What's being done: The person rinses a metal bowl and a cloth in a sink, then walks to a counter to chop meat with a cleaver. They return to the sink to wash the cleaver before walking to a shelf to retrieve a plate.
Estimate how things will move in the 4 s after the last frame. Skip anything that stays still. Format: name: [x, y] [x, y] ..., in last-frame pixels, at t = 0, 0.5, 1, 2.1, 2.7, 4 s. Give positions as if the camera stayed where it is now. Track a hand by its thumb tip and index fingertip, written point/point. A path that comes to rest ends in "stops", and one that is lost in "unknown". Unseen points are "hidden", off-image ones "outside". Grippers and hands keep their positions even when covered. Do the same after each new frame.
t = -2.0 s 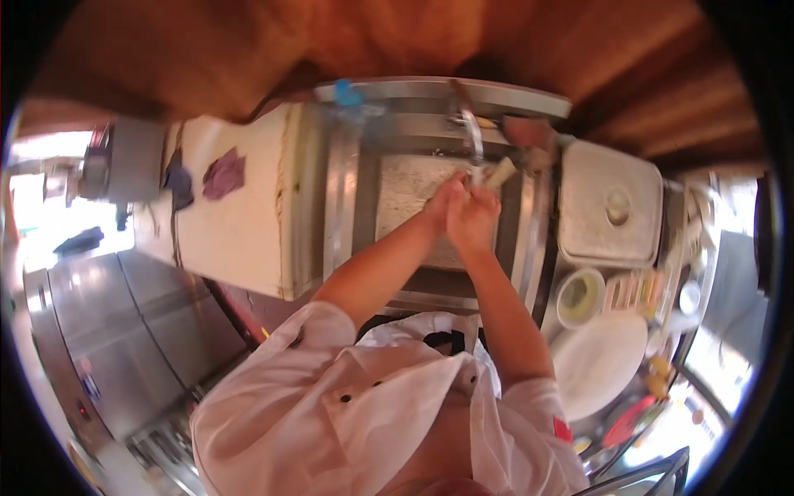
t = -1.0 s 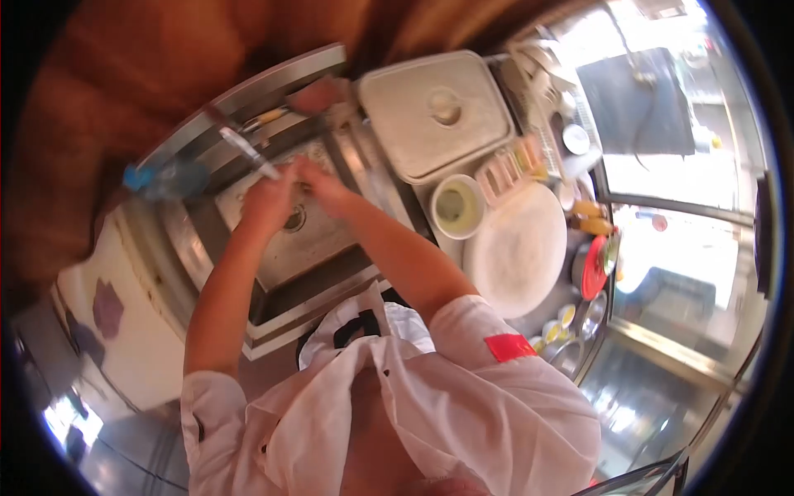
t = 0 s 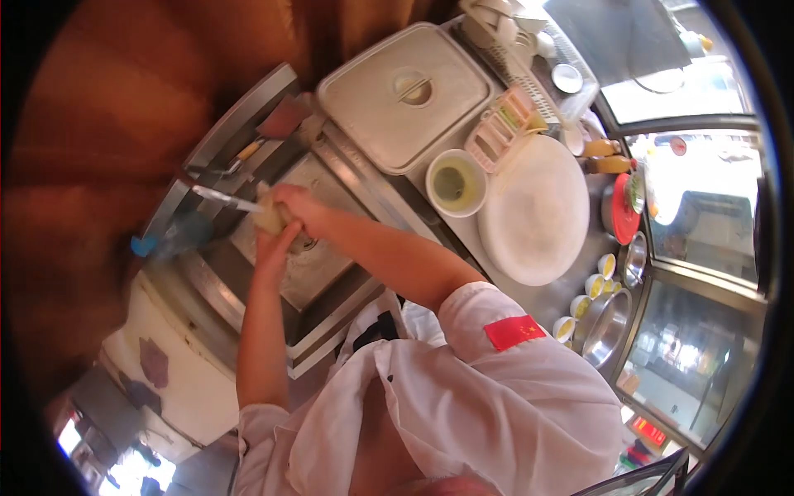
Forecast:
beige dishcloth: [269, 213] [294, 240] [306, 294] [302, 295] hidden hidden
left hand: [296, 223]/[277, 199] [282, 221]/[287, 218] [311, 279]/[329, 272] [315, 279]/[313, 274] [329, 295]/[324, 290] [319, 282]/[313, 277]
right hand: [274, 200]/[265, 201] [310, 224]/[293, 199] [315, 273]/[291, 267] [324, 273]/[296, 274] [312, 279]/[309, 275] [300, 277]/[295, 268]

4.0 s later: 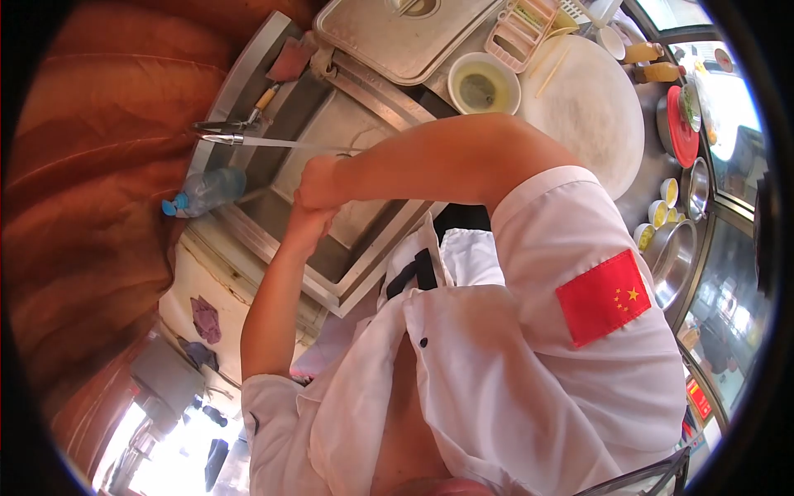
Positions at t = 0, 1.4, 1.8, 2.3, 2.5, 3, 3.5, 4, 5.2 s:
beige dishcloth: hidden [314, 192] [382, 163] [344, 197] [349, 198] [412, 124] [655, 146] stops
left hand: [339, 205]/[333, 201] [305, 205]/[296, 192] [321, 228]/[314, 226] [337, 232]/[345, 224] [337, 234]/[346, 219] [491, 198]/[490, 163] [698, 131]/[684, 118] [419, 152]/[417, 149] [268, 154]/[278, 135]
right hand: [322, 204]/[316, 196] [331, 213]/[316, 188] [362, 198]/[347, 188] [338, 220]/[356, 197] [362, 230]/[373, 209] [546, 222]/[541, 222] [610, 269]/[606, 265] [597, 241]/[592, 240] [283, 113]/[274, 125]

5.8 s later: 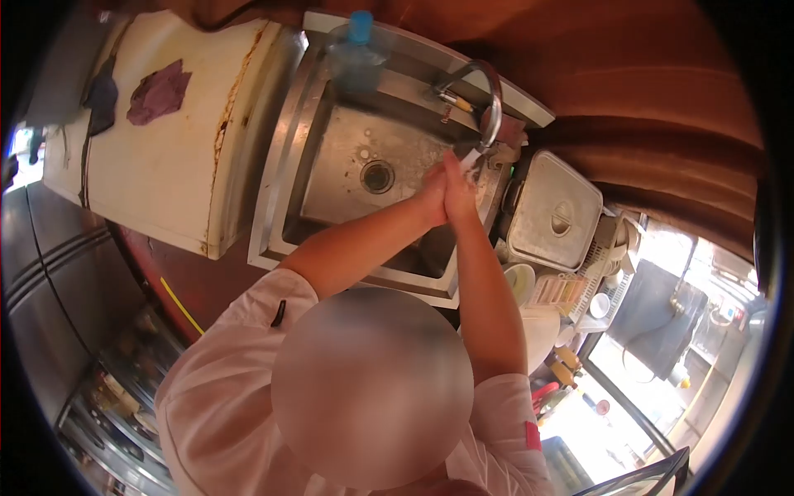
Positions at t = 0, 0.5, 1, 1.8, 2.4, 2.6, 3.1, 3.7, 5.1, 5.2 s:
left hand: [461, 159]/[469, 164] [426, 153]/[430, 146] [434, 149]/[451, 150] [437, 250]/[456, 251] [356, 433]/[359, 432] [348, 406]/[351, 401] [338, 449]/[341, 445] [325, 480]/[329, 478] [299, 477]/[300, 475] [292, 477]/[294, 475]
right hand: [445, 160]/[440, 159] [439, 219]/[433, 220] [486, 263]/[482, 245] [440, 339]/[454, 327] [266, 409]/[265, 404] [208, 393]/[206, 386] [226, 416]/[223, 409] [234, 485]/[231, 481] [197, 484]/[193, 482] [183, 484]/[179, 484]

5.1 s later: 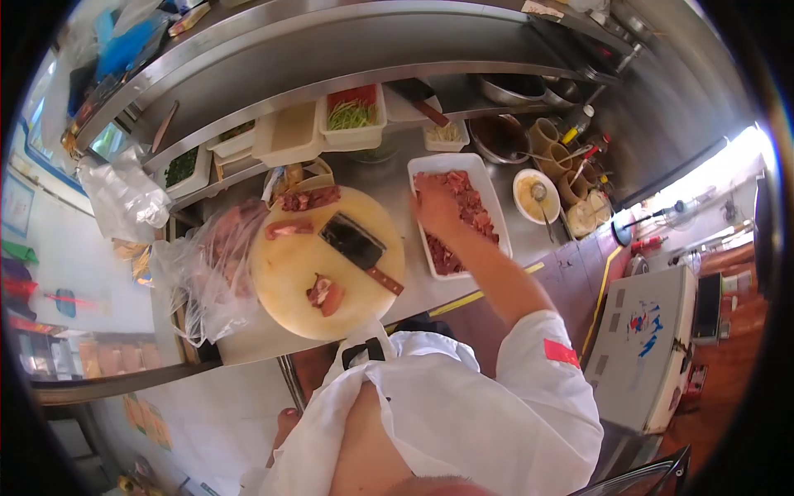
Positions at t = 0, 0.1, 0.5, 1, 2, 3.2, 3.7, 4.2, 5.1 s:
dark-bladed cleaver: [417, 97] [417, 97] [418, 91] [437, 95] [421, 449] outside outside [615, 487] [615, 479]
left hand: [297, 411]/[297, 410] [312, 409]/[312, 409] [362, 419]/[361, 418] [376, 424]/[375, 424] [513, 446]/[512, 443] [622, 449]/[622, 446] [629, 475]/[633, 474] [621, 481]/[623, 480] [633, 466]/[633, 466]
right hand: [413, 197]/[420, 185] [431, 146]/[436, 130] [418, 105]/[418, 98] [478, 124]/[469, 105] [456, 408]/[442, 429] outside outside [611, 492]/[609, 495] [612, 482]/[611, 482]

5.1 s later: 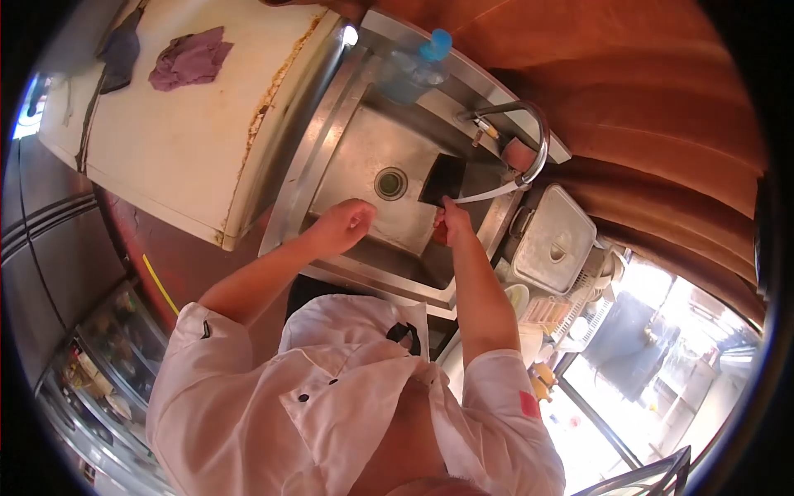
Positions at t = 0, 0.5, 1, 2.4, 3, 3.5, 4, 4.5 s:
dark-bladed cleaver: [443, 184] [451, 191] [446, 231] [458, 226] [450, 195] [448, 191] [453, 201] [457, 217]
reddish-brown scouring pad: [517, 155] [517, 155] [517, 155] [461, 206] [459, 222] [461, 215] [431, 181] hidden
left hand: [366, 222]/[374, 213] [450, 192]/[452, 187] [495, 204]/[482, 208] [472, 196]/[473, 187] [455, 193]/[471, 212] [443, 173]/[463, 192] [435, 152]/[454, 171] [451, 177]/[465, 199]
right hand: [445, 195]/[442, 205] [447, 205]/[444, 210] [448, 234]/[444, 242] [466, 236]/[452, 240] [437, 237]/[448, 221] [441, 237]/[450, 220] [445, 247]/[454, 230] [448, 258]/[458, 241]

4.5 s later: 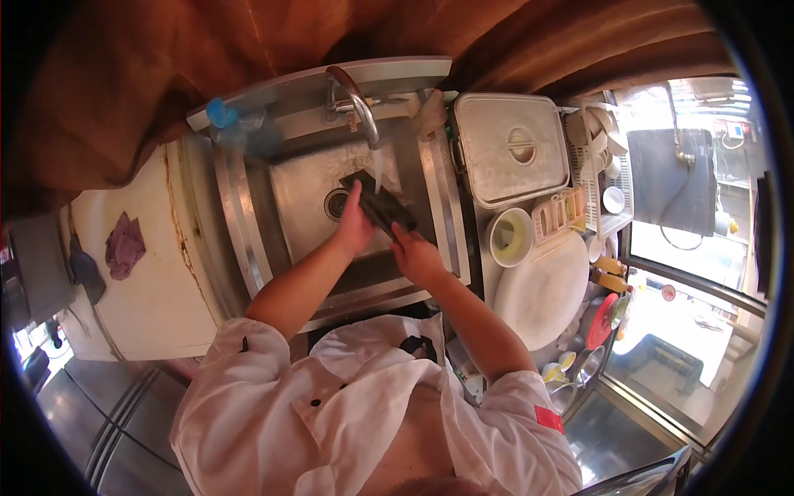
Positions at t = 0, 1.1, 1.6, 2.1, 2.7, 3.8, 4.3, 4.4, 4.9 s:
dark-bladed cleaver: [378, 205] [371, 202] [385, 217] [383, 216] [394, 218] [376, 178] [352, 180] [358, 180] [394, 209]
reddish-brown scouring pad: hidden [412, 220] [366, 185] [354, 177] [362, 176] hidden hidden hidden hidden
left hand: [345, 177]/[377, 182] [389, 246]/[413, 226] [377, 231]/[398, 202] [346, 211]/[367, 188] [362, 171]/[360, 168] [324, 205]/[330, 200] [308, 217]/[312, 213] [310, 211]/[313, 206] [358, 123]/[360, 126]
right hand: [396, 246]/[397, 224] [402, 249]/[412, 205] [399, 251]/[409, 205] [402, 251]/[413, 206] [405, 252]/[414, 241] [391, 185]/[386, 192] [380, 214]/[368, 189] [385, 214]/[372, 190] [404, 258]/[406, 233]

